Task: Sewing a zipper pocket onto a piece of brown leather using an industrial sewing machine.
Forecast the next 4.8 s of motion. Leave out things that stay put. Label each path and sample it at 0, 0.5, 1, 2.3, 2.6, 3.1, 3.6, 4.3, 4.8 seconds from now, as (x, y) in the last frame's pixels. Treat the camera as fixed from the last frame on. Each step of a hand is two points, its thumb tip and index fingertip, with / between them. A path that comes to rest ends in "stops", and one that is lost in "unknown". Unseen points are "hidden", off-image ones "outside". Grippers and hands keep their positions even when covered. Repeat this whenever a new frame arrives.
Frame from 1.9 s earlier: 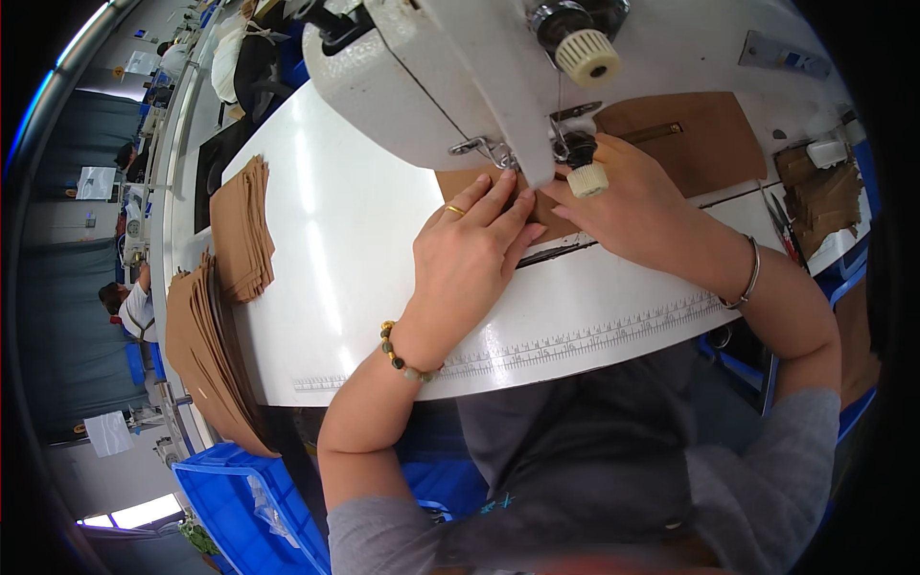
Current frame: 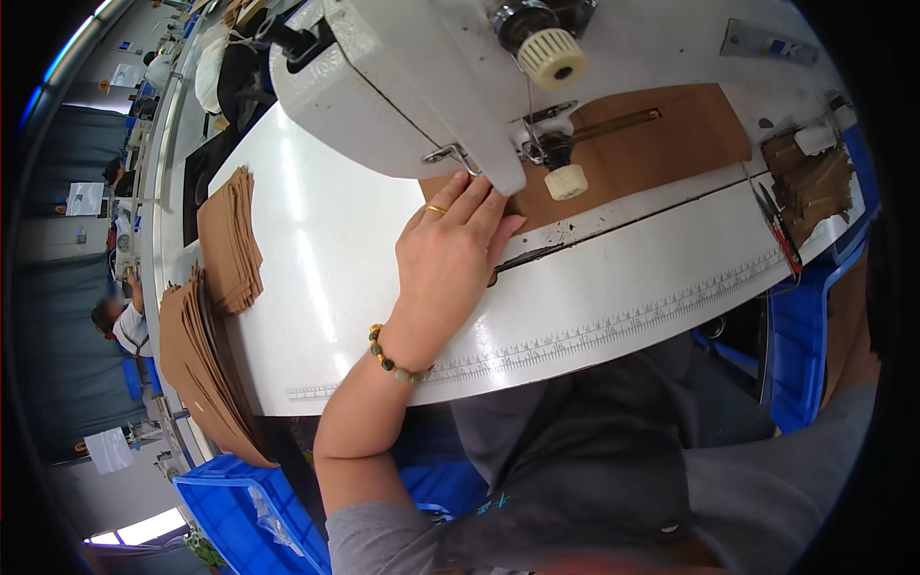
brown leather panel with zipper pocket: (597, 155) (594, 156) (590, 150) (595, 235) (591, 242) (592, 252) (611, 237) (607, 238) (604, 240)
left hand: (512, 218)/(501, 185) (508, 219)/(496, 194) (505, 217)/(497, 182) (534, 369)/(531, 343) (555, 365)/(559, 348) (560, 375)/(565, 348) (580, 369)/(570, 352) (576, 371)/(568, 358) (568, 375)/(565, 353)

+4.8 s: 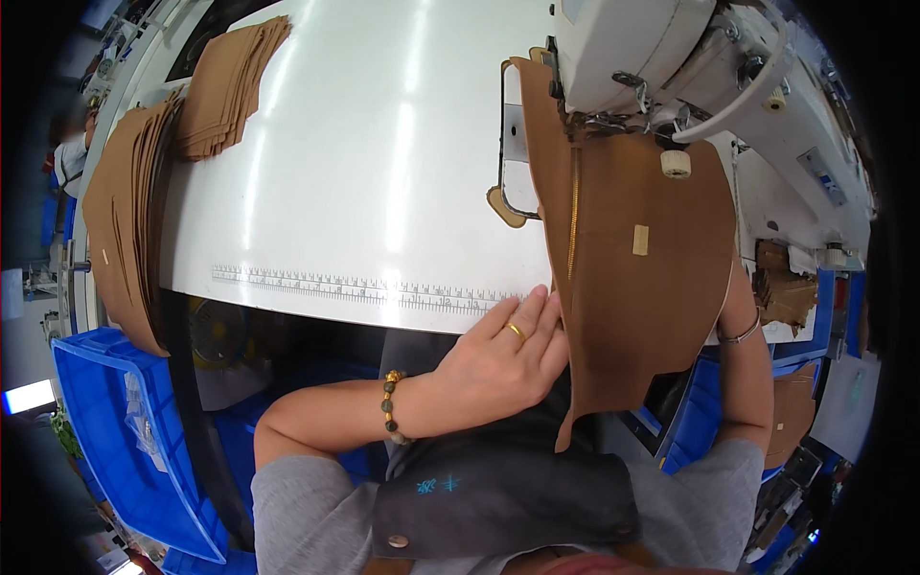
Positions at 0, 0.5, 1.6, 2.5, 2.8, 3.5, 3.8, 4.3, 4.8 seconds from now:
brown leather panel with zipper pocket: (618, 241) (603, 246) (592, 250) (594, 251) (595, 249) (592, 238) (593, 233) (600, 233) (605, 202)
left hand: (540, 349)/(546, 327) (512, 372)/(542, 337) (518, 290)/(543, 217) (543, 284)/(563, 176) (542, 284)/(560, 178) (545, 270)/(562, 167) (547, 266)/(560, 162) (544, 287)/(552, 197) (540, 285)/(561, 192)
right hand: (660, 196)/(653, 169) (631, 309)/(640, 260) (570, 269)/(585, 194) (571, 278)/(578, 196) (571, 276)/(582, 195) (570, 267)/(579, 186) (569, 265)/(579, 182) (575, 298)/(585, 204) (570, 292)/(577, 211)

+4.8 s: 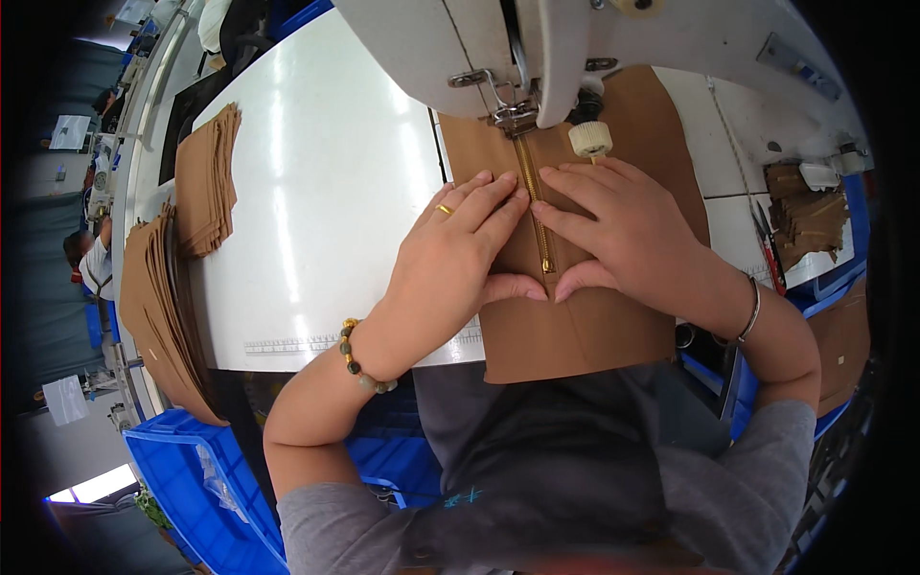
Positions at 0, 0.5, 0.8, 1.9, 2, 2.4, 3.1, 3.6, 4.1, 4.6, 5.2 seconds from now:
brown leather panel with zipper pocket: (572, 187) (566, 161) (563, 158) (564, 149) (563, 147) (560, 144) (556, 140) (558, 146) (552, 139) (553, 152) (554, 152)
left hand: (529, 292)/(521, 194) (528, 248)/(508, 149) (526, 243)/(508, 150) (528, 275)/(518, 195) (527, 262)/(516, 184) (528, 227)/(509, 153) (533, 224)/(515, 160) (532, 222)/(514, 157) (530, 237)/(517, 164) (531, 218)/(516, 150) (529, 212)/(510, 150)
right hand: (562, 291)/(545, 207) (547, 247)/(532, 163) (547, 245)/(533, 162) (556, 260)/(542, 197) (555, 251)/(542, 189) (547, 221)/(535, 157) (552, 216)/(529, 149) (558, 190)/(542, 151) (551, 223)/(528, 154) (549, 201)/(536, 144) (548, 194)/(543, 151)

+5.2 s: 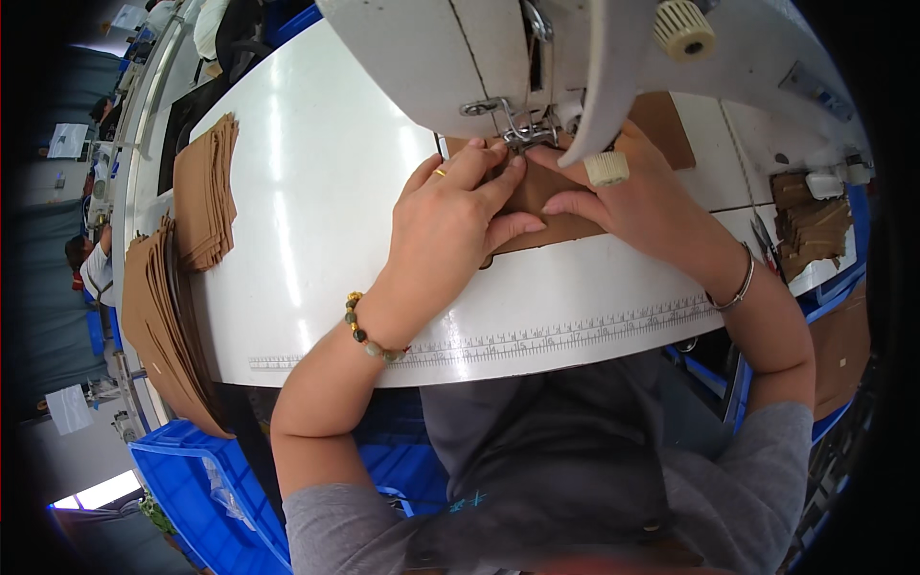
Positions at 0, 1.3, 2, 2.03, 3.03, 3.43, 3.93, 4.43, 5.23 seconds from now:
brown leather panel with zipper pocket: (561, 165) (612, 189) (609, 199) (608, 199) (600, 198) (596, 197) (603, 199) (600, 195) (618, 175)
left hand: (535, 227)/(515, 164) (545, 315)/(513, 324) (517, 245)/(521, 204) (520, 245)/(521, 200) (532, 245)/(515, 172) (533, 241)/(513, 166) (533, 244)/(514, 170) (534, 239)/(514, 166) (514, 237)/(522, 173)
right hand: (554, 209)/(549, 164) (568, 349)/(560, 264) (574, 326)/(563, 277) (575, 330)/(564, 277) (564, 235)/(564, 167) (567, 214)/(569, 156) (623, 100)/(602, 88) (606, 152)/(634, 147) (375, 291)/(426, 133)

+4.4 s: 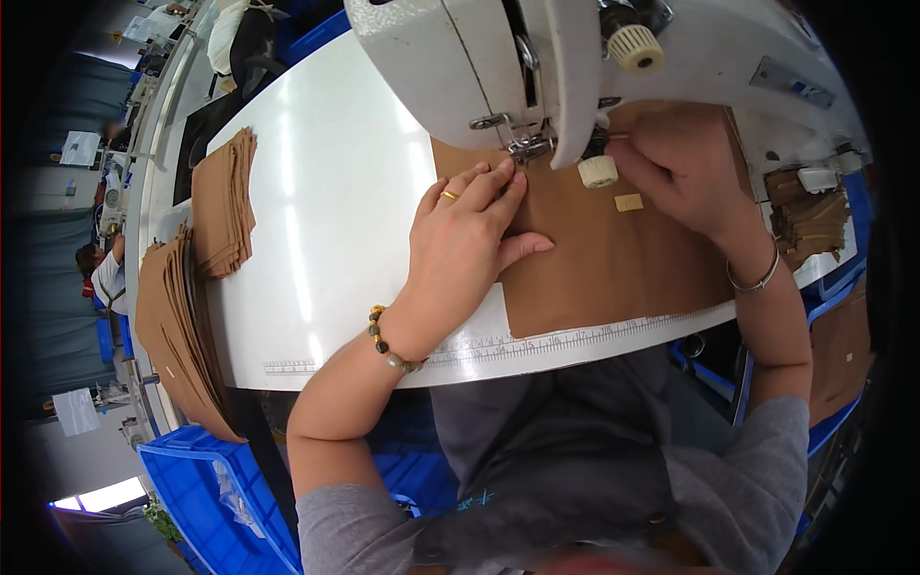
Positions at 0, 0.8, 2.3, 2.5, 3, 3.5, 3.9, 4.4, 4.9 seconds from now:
brown leather panel with zipper pocket: (601, 201) (604, 174) (614, 313) (611, 310) (613, 312) (612, 307) (615, 308) (615, 308) (599, 308)
red-handled thread snips: hidden hidden hidden hidden hidden (688, 300) (565, 255) (587, 188) hidden
left hand: (540, 246)/(519, 177) (521, 243)/(527, 183) (542, 380)/(537, 335) (542, 378)/(536, 333) (542, 373)/(533, 328) (545, 366)/(530, 326) (548, 365)/(530, 328) (546, 363)/(529, 330) (534, 363)/(519, 330)
right hand: (603, 160)/(629, 154) (395, 285)/(441, 143) (692, 335)/(684, 320) (695, 301)/(691, 272) (693, 413)/(698, 414) (682, 329)/(667, 274) (591, 261)/(548, 237) (616, 203)/(584, 179) (738, 233)/(746, 205)

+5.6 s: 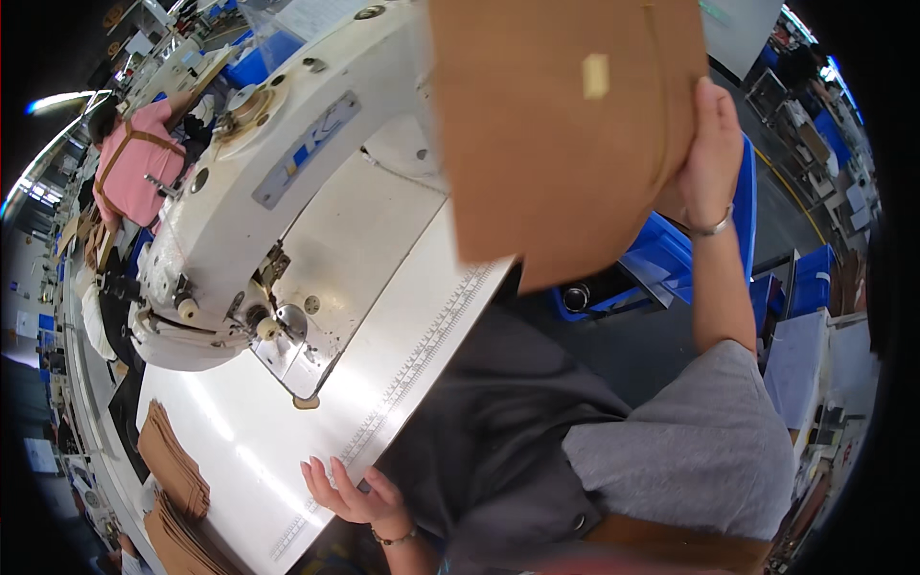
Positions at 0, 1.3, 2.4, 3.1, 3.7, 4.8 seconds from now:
brown leather panel with zipper pocket: (575, 108) (670, 169) stops
small brown leather piece: (170, 460) (170, 460) (170, 460) (170, 460) (168, 455) (372, 377)
left hand: (362, 471)/(326, 458) (381, 443)/(347, 422) (292, 366)/(280, 328) (192, 406)/(186, 404) (172, 473)/(173, 473) (332, 389)/(323, 387)
right hand: (699, 92)/(685, 94) (532, 176)/(509, 167) (394, 356)/(371, 353) (392, 350)/(361, 339) (392, 344)/(364, 334) (350, 336)/(322, 341)

